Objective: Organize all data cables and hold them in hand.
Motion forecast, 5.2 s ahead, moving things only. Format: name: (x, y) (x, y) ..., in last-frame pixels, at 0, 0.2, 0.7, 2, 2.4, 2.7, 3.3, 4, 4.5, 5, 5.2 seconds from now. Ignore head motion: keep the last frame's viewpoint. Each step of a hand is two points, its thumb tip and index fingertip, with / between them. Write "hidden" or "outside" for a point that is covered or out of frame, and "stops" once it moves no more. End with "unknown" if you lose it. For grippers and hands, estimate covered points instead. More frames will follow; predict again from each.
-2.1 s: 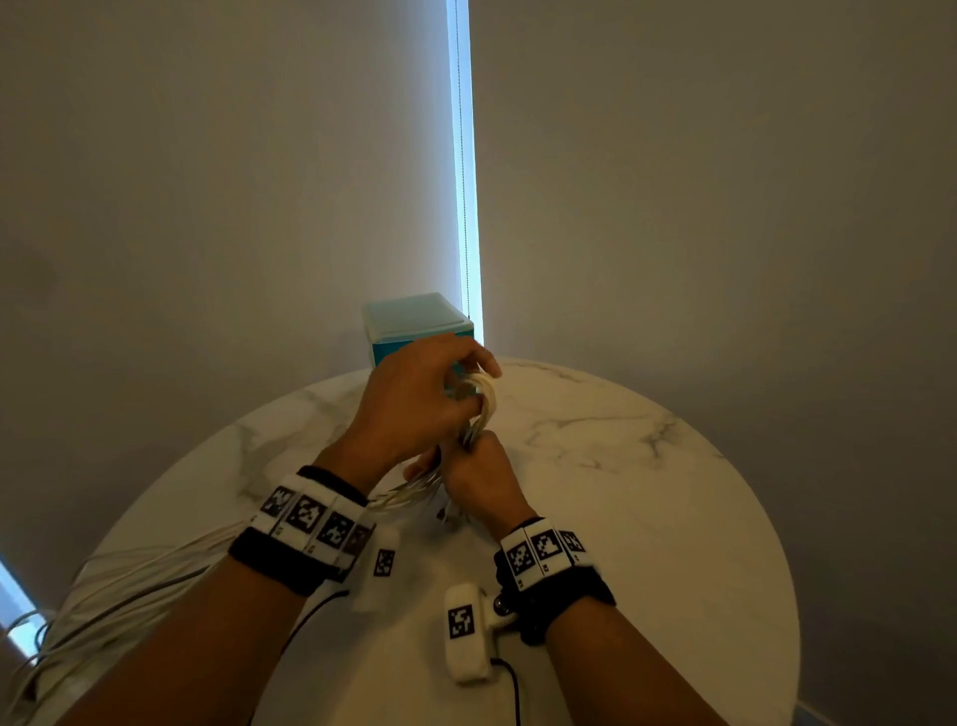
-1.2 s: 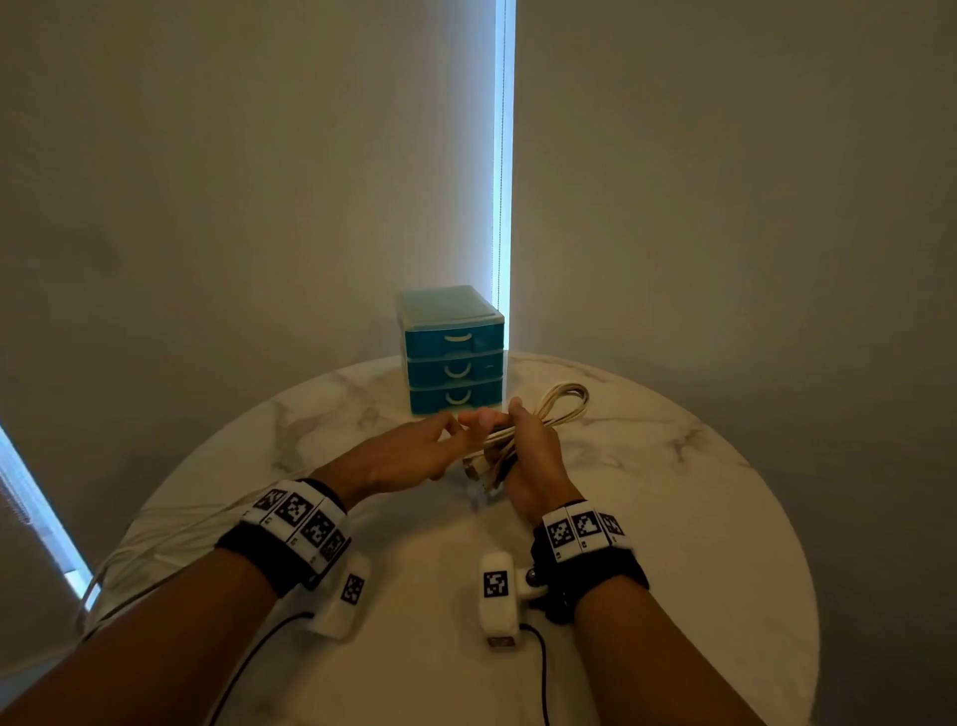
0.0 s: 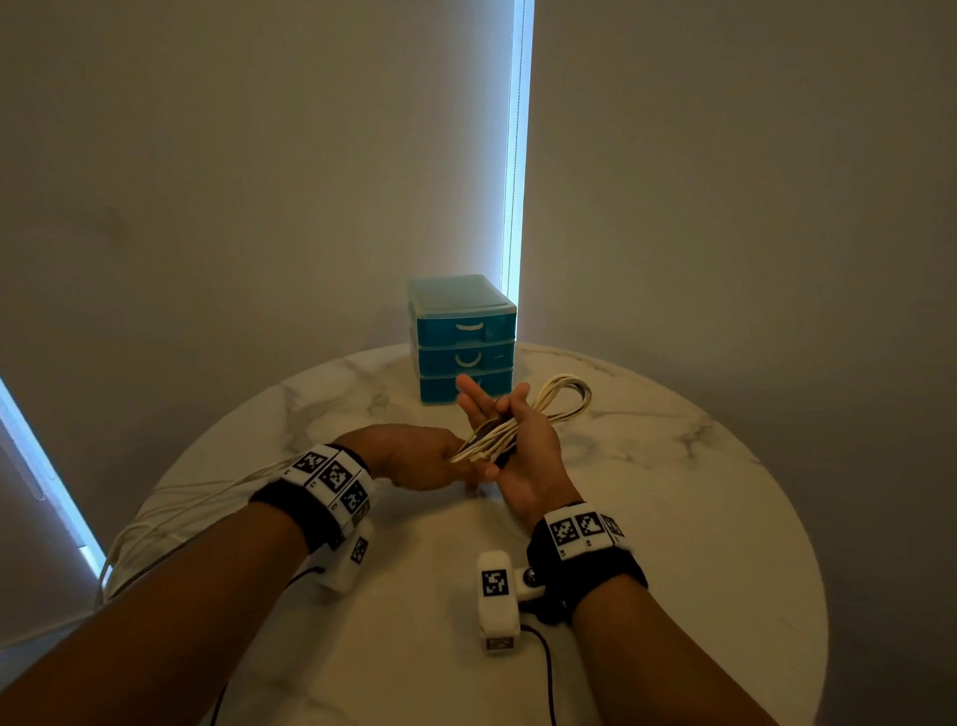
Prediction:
bundle of data cables: (508, 430) (510, 429) (515, 436) (467, 435) (486, 416) (482, 423) (477, 443) (480, 432) (484, 427) stops
left hand: (498, 467)/(472, 491) (500, 472)/(467, 501) (489, 467)/(442, 487) (478, 382)/(466, 392) (478, 392)/(454, 430) (459, 344)/(452, 400) (498, 353)/(461, 383) (468, 399)/(477, 390) (468, 398)/(440, 389) (468, 391)/(501, 351) (480, 410)/(509, 399)
right hand: (520, 388)/(502, 412) (511, 390)/(484, 392) (515, 400)/(506, 413) (443, 426)/(454, 446) (483, 417)/(477, 437) (455, 401)/(469, 448) (448, 393)/(462, 469) (450, 400)/(472, 456) (449, 408)/(471, 447) (447, 405)/(462, 441) (460, 411)/(470, 435)

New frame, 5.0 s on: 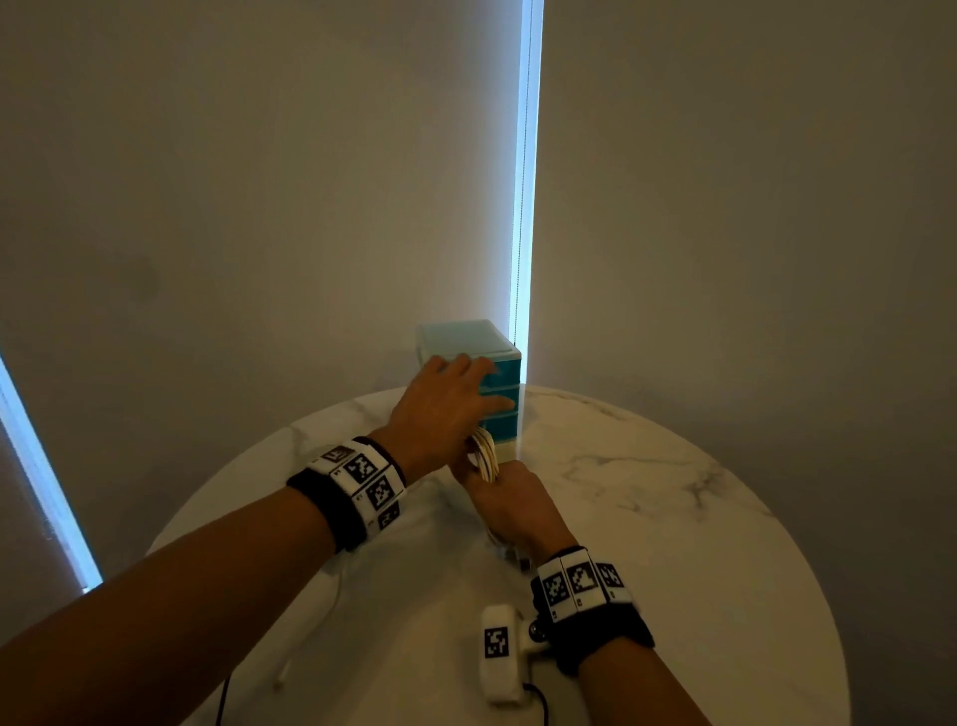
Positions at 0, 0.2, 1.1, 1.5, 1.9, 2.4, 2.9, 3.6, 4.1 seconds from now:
bundle of data cables: (486, 472) (492, 472) (482, 461) (488, 461) (489, 458) (501, 458) (524, 464) (570, 472) (595, 458)
left hand: (472, 438)/(505, 399) (484, 458)/(513, 447) (502, 438)/(533, 433) (507, 427)/(566, 433) (513, 402)/(526, 402) (519, 386)/(522, 376) (549, 428)/(544, 401) (552, 482)/(535, 508) (550, 441)/(527, 484)
right hand: (451, 453)/(466, 488) (464, 458)/(474, 484) (420, 456)/(423, 461) (419, 452)/(440, 475) (449, 451)/(462, 467) (480, 440)/(480, 460) (505, 440)/(490, 465) (572, 412)/(554, 447) (604, 398)/(596, 427)

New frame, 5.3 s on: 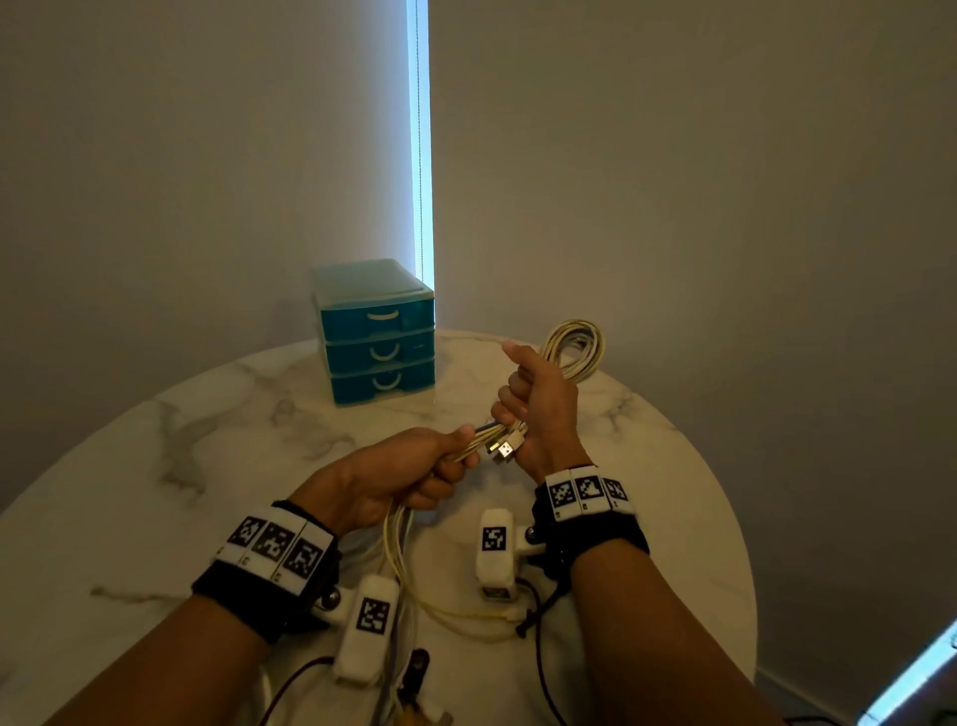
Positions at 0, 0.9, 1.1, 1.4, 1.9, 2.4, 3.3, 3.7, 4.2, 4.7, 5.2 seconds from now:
bundle of data cables: (532, 404) (496, 380) (472, 390) (444, 409) (444, 409) (439, 414) (431, 414) (439, 409) (452, 414) (469, 418) (489, 413)
left hand: (471, 424)/(473, 460) (453, 422)/(455, 394) (442, 414)/(440, 389) (423, 402)/(429, 392) (437, 393)/(426, 383) (447, 341)/(419, 396) (426, 327)/(384, 393) (410, 338)/(425, 387) (424, 342)/(428, 371) (463, 383)/(459, 392) (468, 400)/(470, 408)
right hand: (502, 353)/(531, 377) (462, 335)/(485, 396) (446, 346)/(466, 417) (408, 387)/(440, 453) (431, 424)/(441, 437) (413, 411)/(424, 419) (426, 356)/(418, 427) (464, 346)/(429, 410) (446, 342)/(410, 418) (433, 346)/(413, 374) (486, 350)/(482, 377)

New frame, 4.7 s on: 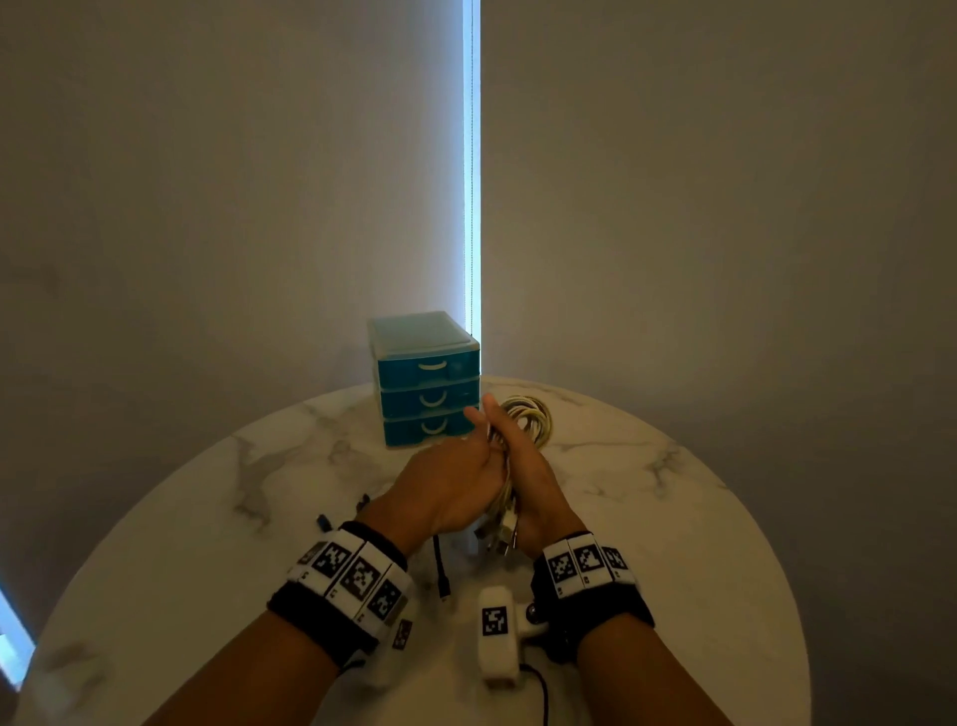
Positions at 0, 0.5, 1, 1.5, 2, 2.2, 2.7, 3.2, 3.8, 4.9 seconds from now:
bundle of data cables: (508, 467) (528, 463) (527, 456) (513, 466) (497, 459) (496, 457) (488, 461) (479, 468) (511, 458) (543, 437)
left hand: (503, 434)/(500, 442) (507, 450)/(510, 457) (496, 448)/(502, 457) (485, 431)/(479, 457) (501, 409)/(537, 374) (494, 400)/(543, 365) (491, 418)/(528, 378) (496, 389)/(501, 374) (506, 461)/(508, 488) (478, 472)/(476, 483)
right hand: (476, 398)/(457, 422) (527, 401)/(522, 428) (503, 408)/(495, 430) (493, 416)/(485, 436) (475, 442)/(473, 447) (462, 443)/(468, 455) (442, 445)/(452, 458) (431, 437)/(440, 452) (509, 387)/(498, 417) (540, 381)/(526, 422)

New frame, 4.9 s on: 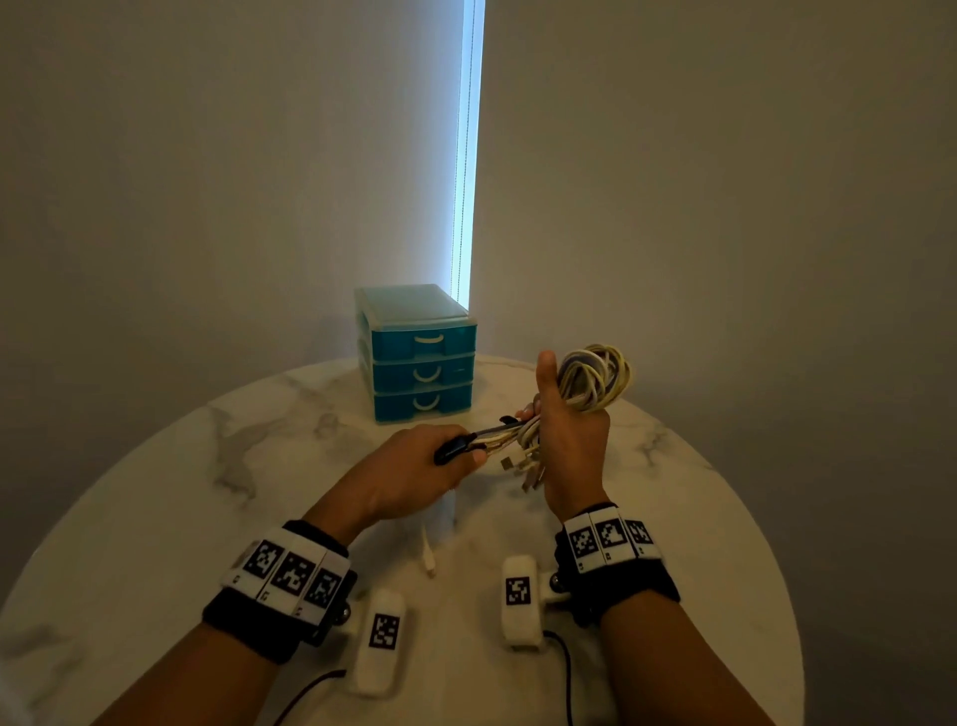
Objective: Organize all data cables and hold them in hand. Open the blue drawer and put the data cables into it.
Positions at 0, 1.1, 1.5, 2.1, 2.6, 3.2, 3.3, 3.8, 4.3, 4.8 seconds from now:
bundle of data cables: (550, 415) (484, 436) (491, 439) (492, 446) (485, 459) (479, 465) (481, 461) (496, 433) (515, 433) (527, 447)
left hand: (484, 448)/(479, 459) (445, 377)/(456, 405) (451, 384)/(460, 409) (434, 399)/(436, 373) (430, 394)/(436, 369) (443, 405)/(446, 378) (440, 397)/(442, 370) (437, 385)/(434, 380) (470, 393)/(459, 398) (449, 376)/(429, 359)
right hand: (550, 358)/(533, 398) (446, 432)/(455, 428) (454, 431)/(471, 446) (465, 436)/(462, 447) (455, 436)/(440, 441) (430, 443)/(429, 445) (438, 434)/(433, 437) (475, 390)/(463, 383) (508, 400)/(498, 407) (533, 405)/(520, 415)

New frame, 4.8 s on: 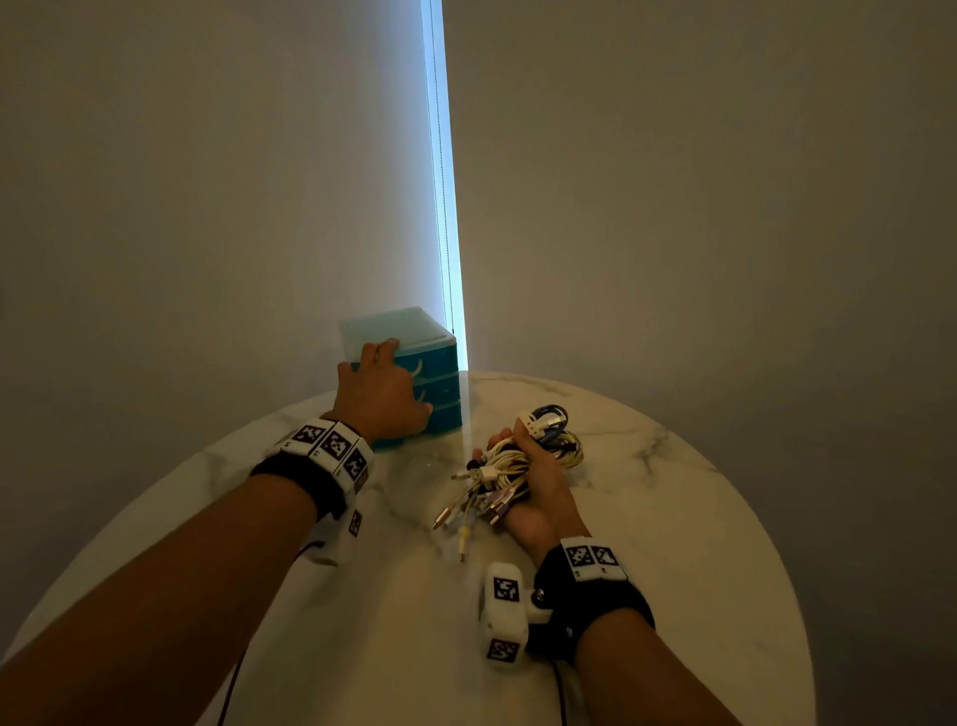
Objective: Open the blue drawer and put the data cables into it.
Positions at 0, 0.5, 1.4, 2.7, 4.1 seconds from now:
bundle of data cables: (511, 467) (508, 469) (520, 465) (425, 425) (426, 428)
small blue drawer cabinet: (402, 376) (408, 376) (397, 406) (317, 456) (315, 461)
blue drawer with white handle: (414, 367) (428, 368) (436, 461) (381, 499) (381, 499)
left hand: (429, 401)/(410, 385) (422, 402)/(404, 372) (366, 402)/(378, 374) (344, 375)/(345, 361) (381, 412)/(349, 361)
right hand: (514, 423)/(501, 435) (505, 427)/(493, 438) (497, 431)/(477, 437) (401, 464)/(425, 432) (329, 399)/(411, 425)

